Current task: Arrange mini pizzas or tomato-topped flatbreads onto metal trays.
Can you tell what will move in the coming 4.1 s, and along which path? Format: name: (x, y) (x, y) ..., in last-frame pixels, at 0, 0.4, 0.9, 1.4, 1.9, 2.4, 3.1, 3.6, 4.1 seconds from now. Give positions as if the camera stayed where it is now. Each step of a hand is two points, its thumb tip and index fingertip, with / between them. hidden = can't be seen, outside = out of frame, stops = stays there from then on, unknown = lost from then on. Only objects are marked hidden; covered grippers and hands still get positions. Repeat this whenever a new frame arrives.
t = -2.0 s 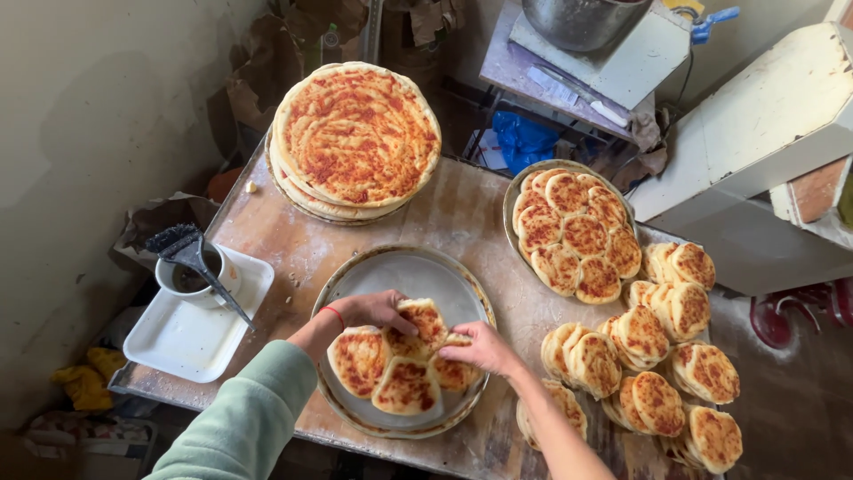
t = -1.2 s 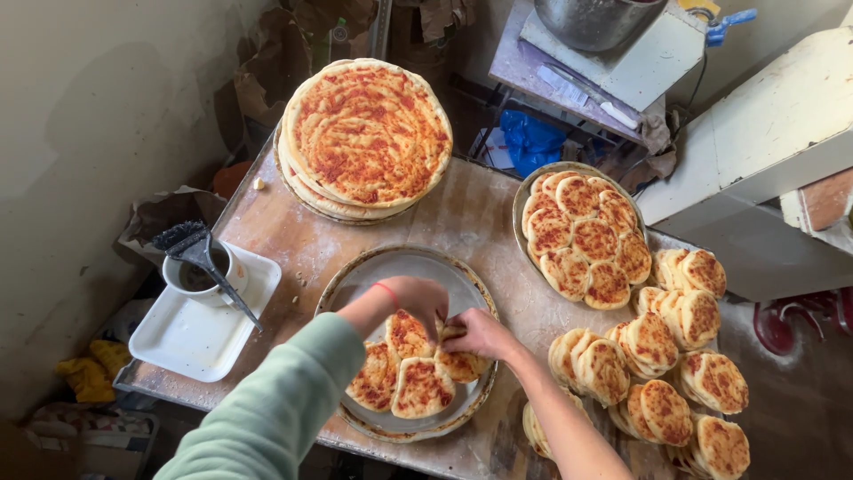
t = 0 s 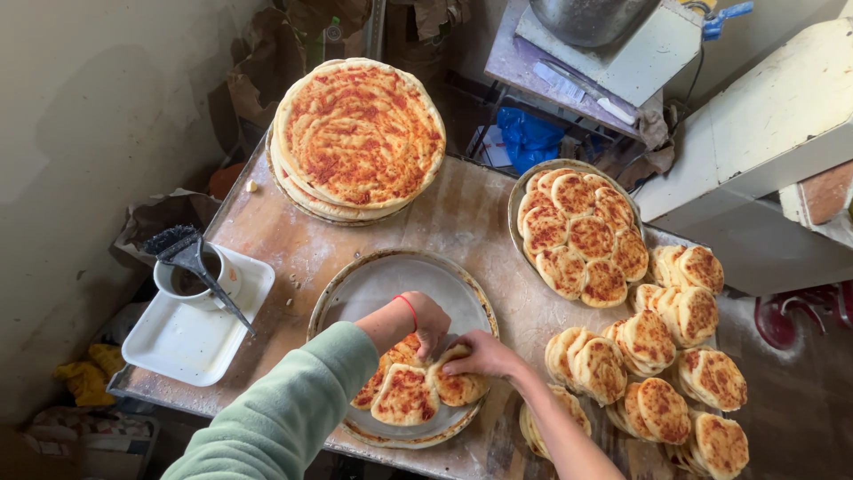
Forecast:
round mini pizza: (460, 380) (460, 376) (472, 373) (542, 404) (551, 419) stops
round mini pizza: (404, 351) (395, 322) (395, 322) (395, 322) (410, 334) (386, 321) (404, 329) (436, 356) (431, 370)
oval mini pizza: (367, 387) (351, 370) (351, 370) (351, 370) (351, 370) (354, 387) (343, 379) (373, 339) (401, 317)
rounded triangular mini pizza: (405, 396) (409, 392) (409, 392) (409, 392) (409, 392) (413, 375) (407, 386) (384, 376) (385, 371)
left hand: (418, 359)/(432, 354) (429, 382)/(445, 351) (430, 373)/(430, 356) (419, 366)/(428, 339) (397, 341)/(394, 316) (387, 326)/(395, 310) (388, 357)/(380, 344) (398, 337)/(414, 321) (371, 346)/(367, 344)
right hand: (447, 374)/(444, 358) (447, 364)/(449, 353) (461, 358)/(458, 351) (548, 390)/(554, 378) (482, 392)/(496, 370) (401, 359)/(408, 350) (432, 344)/(439, 320) (426, 358)/(421, 333) (428, 350)/(417, 342)

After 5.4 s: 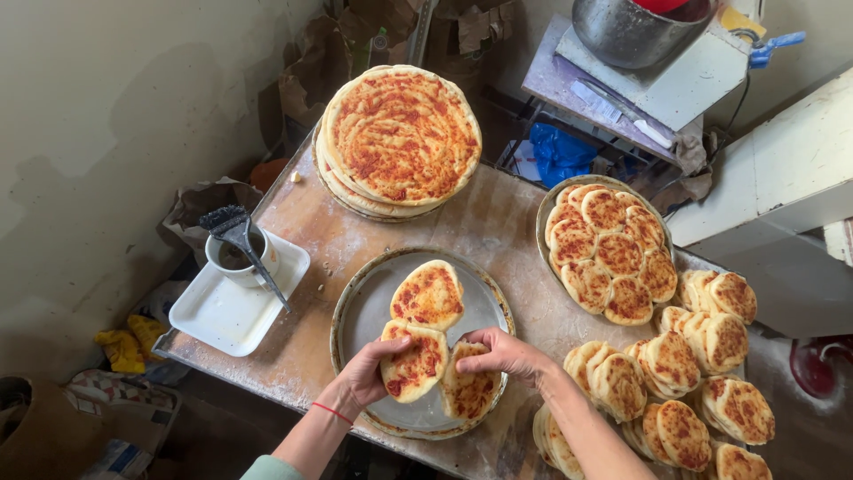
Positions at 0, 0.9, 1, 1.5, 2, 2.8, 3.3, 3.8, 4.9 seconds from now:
round mini pizza: (469, 384) (553, 432) (567, 429) (573, 441) stops
oval mini pizza: (428, 296) (394, 282) (399, 295) (478, 372) (497, 391) (502, 386) (507, 380) (503, 381) (509, 350)
rounded triangular mini pizza: (413, 360) (382, 348) (381, 361) (424, 402) (431, 392) (432, 382) (431, 373) (428, 371) (465, 355)
left hand: (408, 341)/(426, 331) (380, 345)/(390, 317) (376, 350)/(392, 328) (453, 391)/(450, 387) (462, 389)/(461, 378) (466, 368)/(465, 368) (462, 352)/(462, 357) (462, 384)/(464, 356) (466, 321)/(463, 318)
right hand: (458, 366)/(447, 354) (566, 417)/(567, 410) (583, 417)/(586, 408) (493, 398)/(499, 340) (468, 388)/(476, 368) (476, 369)/(474, 359) (481, 358)/(483, 350) (476, 372)/(480, 350) (502, 323)/(508, 316)

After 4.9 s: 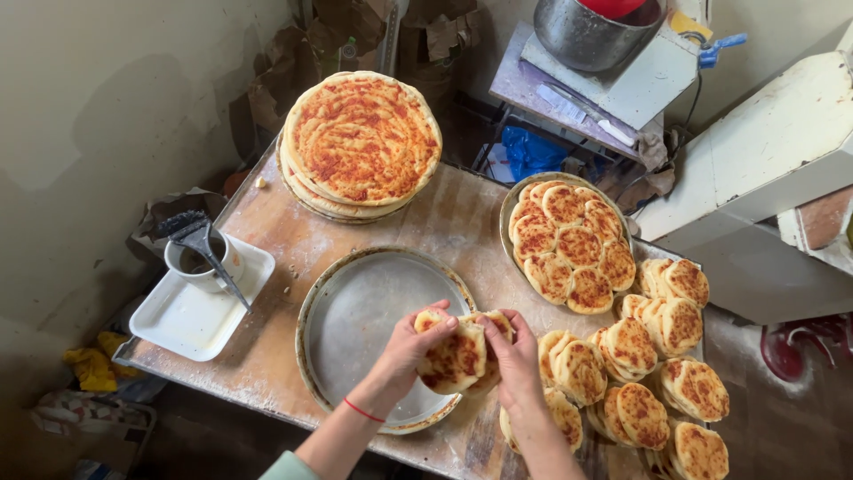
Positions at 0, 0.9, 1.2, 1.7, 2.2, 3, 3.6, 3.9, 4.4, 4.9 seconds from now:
round metal tray: (386, 339) (386, 339) (383, 357) (276, 444) hidden hidden hidden hidden hidden hidden
metal tray of mini pizzas: (566, 241) (566, 241) (566, 241) (566, 241) (566, 241) (566, 241) (566, 241) (566, 241) (566, 241) (489, 341)
rounded triangular mini pizza: (450, 353) (515, 313) (442, 439) stops
round mini pizza: (617, 264) (617, 264) (617, 264) hidden hidden hidden hidden hidden hidden (540, 361)
round mini pizza: (589, 291) (589, 291) (589, 291) hidden hidden hidden hidden hidden hidden (514, 398)
left hand: (450, 320)/(448, 317) (311, 373)/(293, 354) (308, 387)/(296, 374) outside/(182, 429) unknown
right hand: (486, 320)/(493, 315) (508, 338)/(553, 345) (469, 378)/(500, 360) unknown

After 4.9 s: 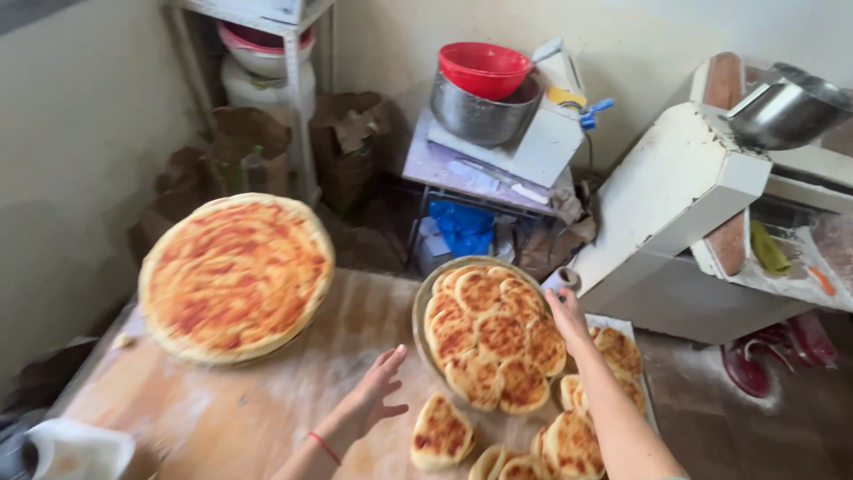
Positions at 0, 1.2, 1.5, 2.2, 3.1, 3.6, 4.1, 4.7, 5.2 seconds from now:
metal tray of mini pizzas: (490, 333) (302, 454) (276, 414) stops
round mini pizza: (545, 347) (408, 438) (407, 425) (413, 411) (402, 411) (396, 408) (399, 405) (401, 401) (406, 396)
round mini pizza: (524, 385) outside (345, 469) stops
left hand: (401, 352)/(396, 351) outside/(239, 468) (253, 466)/(220, 447) (370, 370)/(379, 348) (347, 368)/(362, 352) (343, 364)/(352, 354) (361, 378)/(349, 335) (379, 459)/(356, 377) (376, 454)/(353, 373)
right hand: (547, 288)/(556, 289) (417, 361)/(417, 359) (404, 375)/(420, 354) (395, 397)/(401, 368) (378, 405)/(389, 401) (375, 402)/(387, 403) (384, 401)/(384, 389) (394, 391)/(393, 384) (406, 382)/(407, 374)

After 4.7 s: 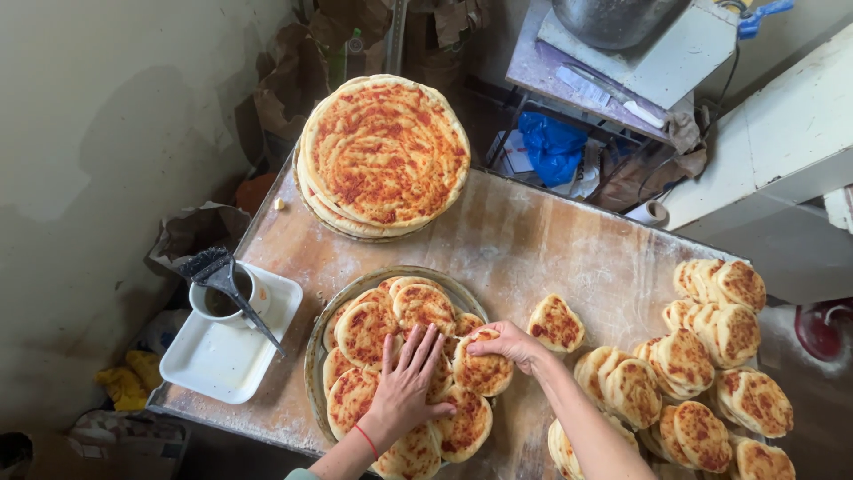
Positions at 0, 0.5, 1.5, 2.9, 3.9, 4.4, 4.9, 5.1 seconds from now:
round mini pizza: (484, 363) (488, 358) (482, 353) (565, 314) (600, 324) stops
round mini pizza: (462, 423) (462, 423) (462, 423) (462, 423) (474, 421) (496, 410) stops
left hand: (457, 415)/(437, 334) (452, 410)/(434, 329) (455, 403)/(460, 378) (437, 389)/(457, 369) (448, 395)/(465, 361) (460, 387)/(469, 370) stops
right hand: (469, 350)/(464, 343) (479, 343)/(477, 334) (479, 356)/(481, 336) (551, 314)/(578, 287) (452, 398)/(455, 372) (467, 396)/(472, 379) stops

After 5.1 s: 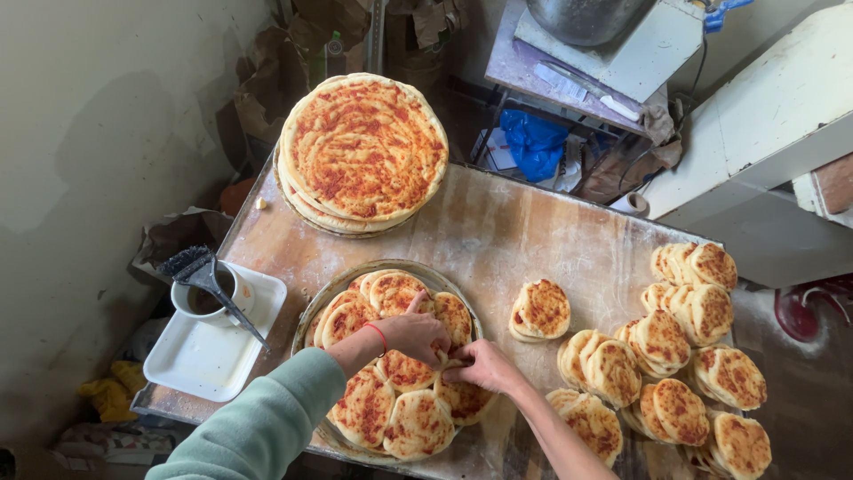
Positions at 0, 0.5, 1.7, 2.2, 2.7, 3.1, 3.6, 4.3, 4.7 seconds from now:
round mini pizza: (464, 393) (468, 394) (476, 400) (479, 403) (483, 404) (493, 419) (490, 422) (489, 422) (504, 409)
left hand: (435, 370)/(440, 359) (433, 382)/(441, 355) (446, 463)/(432, 394) (433, 447)/(437, 395) (436, 448)/(446, 402) (437, 451)/(445, 403) (436, 448)/(450, 424) (433, 450)/(446, 430) (435, 446)/(444, 429)
right hand: (445, 380)/(449, 365) (445, 383)/(449, 367) (448, 399)/(442, 387) (454, 399)/(450, 389) (458, 409)/(451, 395) (466, 415)/(465, 403) (460, 429)/(454, 411) (467, 426)/(456, 417) (474, 414)/(472, 406)

